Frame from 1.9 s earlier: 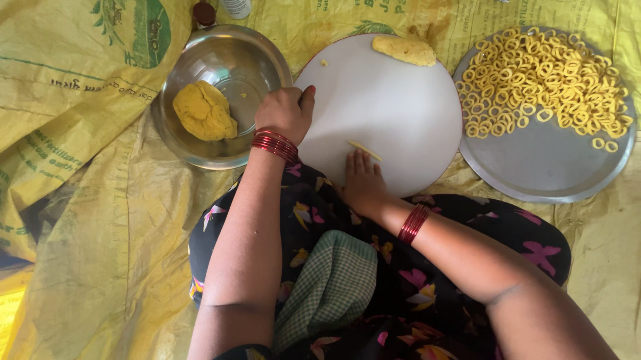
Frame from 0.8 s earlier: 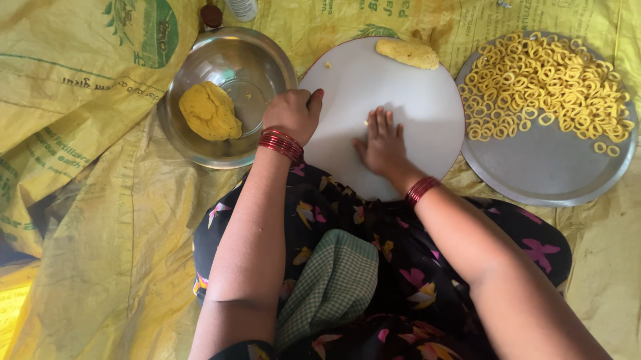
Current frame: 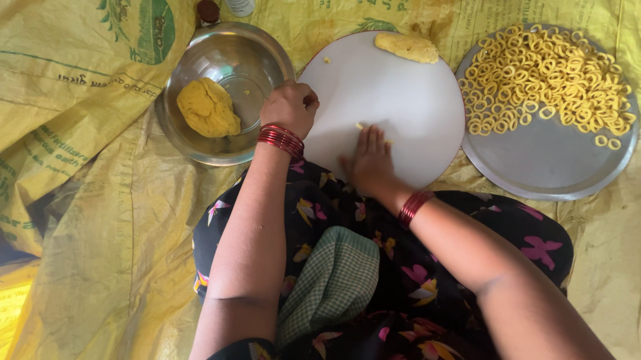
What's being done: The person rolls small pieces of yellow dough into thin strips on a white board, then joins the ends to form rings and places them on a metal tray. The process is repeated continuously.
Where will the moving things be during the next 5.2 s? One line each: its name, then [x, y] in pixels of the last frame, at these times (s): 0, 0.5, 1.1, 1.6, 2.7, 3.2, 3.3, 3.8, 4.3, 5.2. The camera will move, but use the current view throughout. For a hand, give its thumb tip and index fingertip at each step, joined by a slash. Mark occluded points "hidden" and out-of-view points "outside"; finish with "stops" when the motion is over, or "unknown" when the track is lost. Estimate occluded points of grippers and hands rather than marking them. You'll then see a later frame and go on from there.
thin yellow dough strip: [374, 135] [370, 145] [381, 127] [369, 141] [378, 121] [368, 137] [372, 129] [368, 140] [371, 132] [366, 141]
right hand: [341, 156]/[367, 128] [340, 181]/[352, 146] [353, 145]/[372, 113] [340, 178]/[358, 144] [358, 142]/[381, 111] [340, 170]/[361, 138] [347, 154]/[368, 124] [335, 181]/[351, 146] [339, 157]/[359, 127] [325, 177]/[336, 142]

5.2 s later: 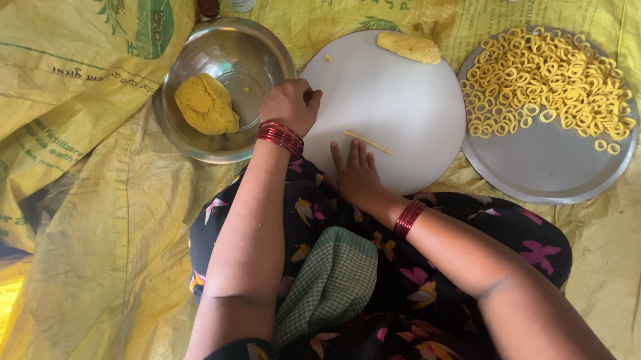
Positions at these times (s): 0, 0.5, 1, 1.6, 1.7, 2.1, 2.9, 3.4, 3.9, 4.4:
thin yellow dough strip: [368, 141] [379, 129] [370, 144] [368, 146] [369, 145] [374, 128] [367, 134] [363, 140] [367, 131] [359, 139]
right hand: [326, 176]/[337, 141] [335, 138]/[353, 104] [317, 168]/[332, 134] [320, 179]/[328, 143] [318, 182]/[325, 145] [321, 133]/[335, 100] [316, 148]/[330, 116] [316, 179]/[324, 142] [333, 156]/[348, 122] [334, 183]/[342, 152]

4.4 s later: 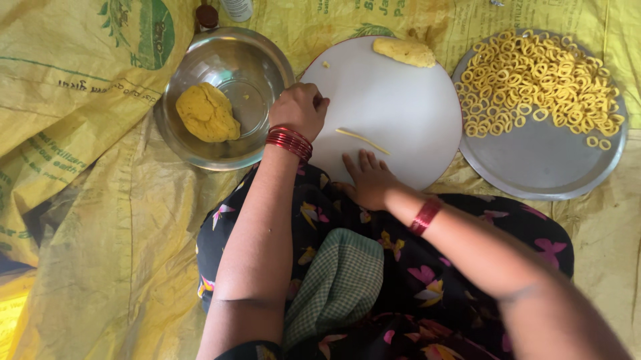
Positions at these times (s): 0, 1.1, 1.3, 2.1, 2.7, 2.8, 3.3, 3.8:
left hand: [327, 101]/[317, 104] [330, 114]/[321, 110] [331, 114]/[321, 111] [333, 115]/[322, 113] [335, 115]/[322, 113] [336, 114]/[322, 113] [336, 114]/[323, 113] [350, 113]/[330, 118]
right hand: [339, 184]/[346, 152] [344, 185]/[354, 150] [344, 194]/[355, 159] [342, 192]/[354, 159] [353, 162]/[369, 132] [349, 176]/[364, 145] [350, 159]/[365, 127] [360, 151]/[373, 124]

